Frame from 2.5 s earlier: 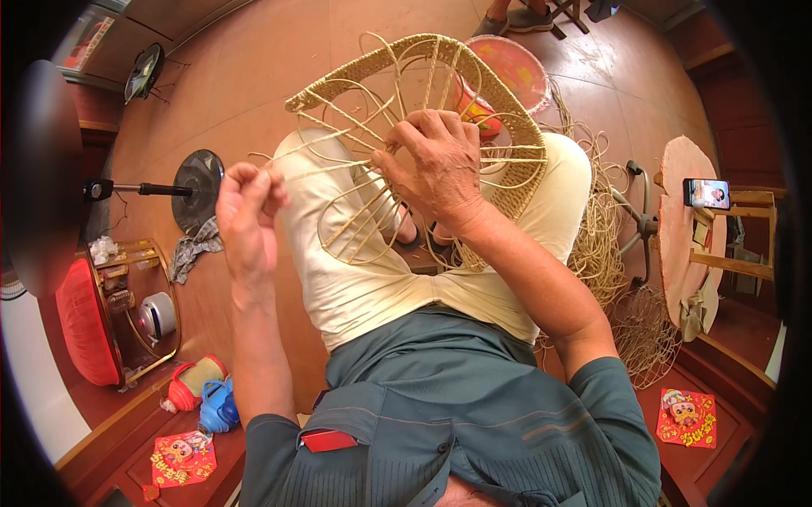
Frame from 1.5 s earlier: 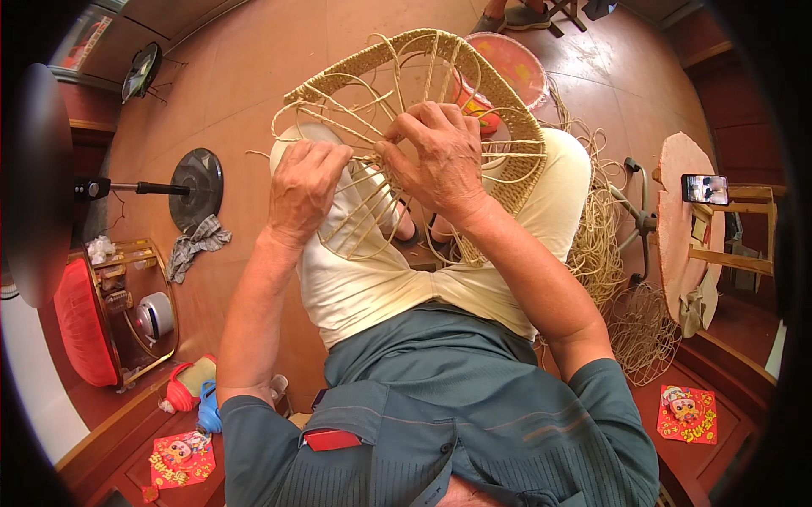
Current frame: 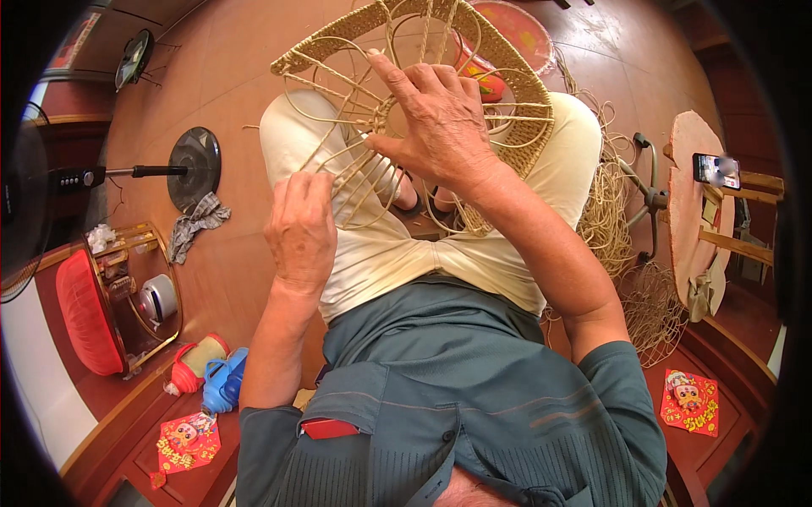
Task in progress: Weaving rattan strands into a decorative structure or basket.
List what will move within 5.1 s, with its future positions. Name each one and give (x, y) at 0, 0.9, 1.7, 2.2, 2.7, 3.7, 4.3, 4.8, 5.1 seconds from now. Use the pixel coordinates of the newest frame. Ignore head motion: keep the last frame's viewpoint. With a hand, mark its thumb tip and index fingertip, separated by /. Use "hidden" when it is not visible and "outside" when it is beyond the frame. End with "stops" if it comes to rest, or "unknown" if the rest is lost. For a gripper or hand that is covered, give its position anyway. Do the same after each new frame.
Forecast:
woven rattan basket frame: (412, 117) (414, 119) (414, 119) (414, 117) (430, 97) (433, 79) (428, 77) (442, 77) (424, 83)
loose rattan weaving strand: (332, 157) (337, 153) (406, 176) (420, 178) (401, 166) (301, 161) (263, 200) (295, 162) (368, 117)
left hand: (322, 194)/(330, 179) (338, 202)/(353, 166) (440, 201)/(436, 202) (430, 215)/(432, 213) (408, 210)/(414, 201) (261, 145)/(239, 125) (220, 203)/(227, 200) (258, 191)/(255, 182) (350, 126)/(345, 127)
right hand: (378, 138)/(374, 53) (378, 137)/(379, 53) (414, 113)/(384, 69) (408, 104)/(384, 87) (416, 77)/(407, 55) (449, 66)/outside (455, 62)/outside (458, 65)/(475, 8) (439, 67)/(449, 22)

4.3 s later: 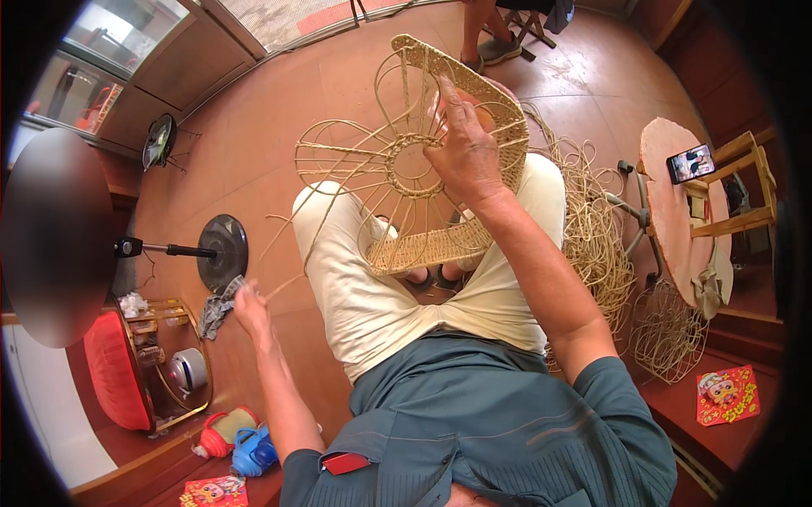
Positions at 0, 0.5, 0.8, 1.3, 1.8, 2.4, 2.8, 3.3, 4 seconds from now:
woven rattan basket frame: (415, 165) (426, 163) (412, 170) (414, 167) (417, 138) (403, 209) (416, 206) (418, 196) (416, 196)
loose rattan weaving strand: (289, 281) (316, 247) (372, 205) (366, 214) (346, 137) (358, 176) (374, 173) (368, 169) (374, 143)
left hand: (251, 283)/(257, 281) (285, 272)/(282, 264) (358, 214)/(354, 215) (367, 233)/(364, 234) (315, 149)/(315, 155) (339, 164)/(329, 176) (353, 163)/(342, 174) (351, 170)/(340, 179) (352, 133)/(340, 137)
right hand: (435, 147)/(451, 79) (437, 150)/(441, 97) (423, 155)/(424, 113) (420, 151)/(419, 125) (425, 132)/(437, 120) (419, 214)/(424, 197) (432, 216)/(435, 198) (451, 195)/(446, 172) (430, 184)/(412, 160)

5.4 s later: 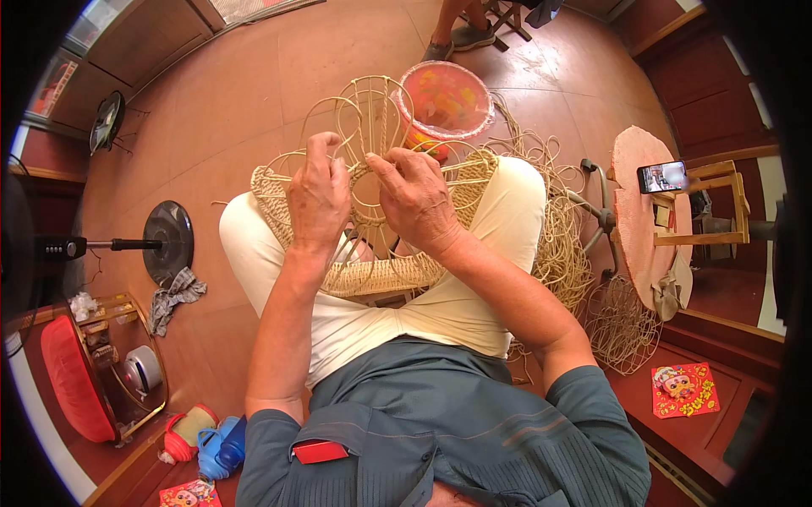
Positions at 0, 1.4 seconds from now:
loose rattan weaving strand: (332, 101) (332, 132)
left hand: (340, 157)/(337, 140) (326, 173)/(321, 161)
right hand: (388, 185)/(372, 157) (375, 186)/(351, 166)

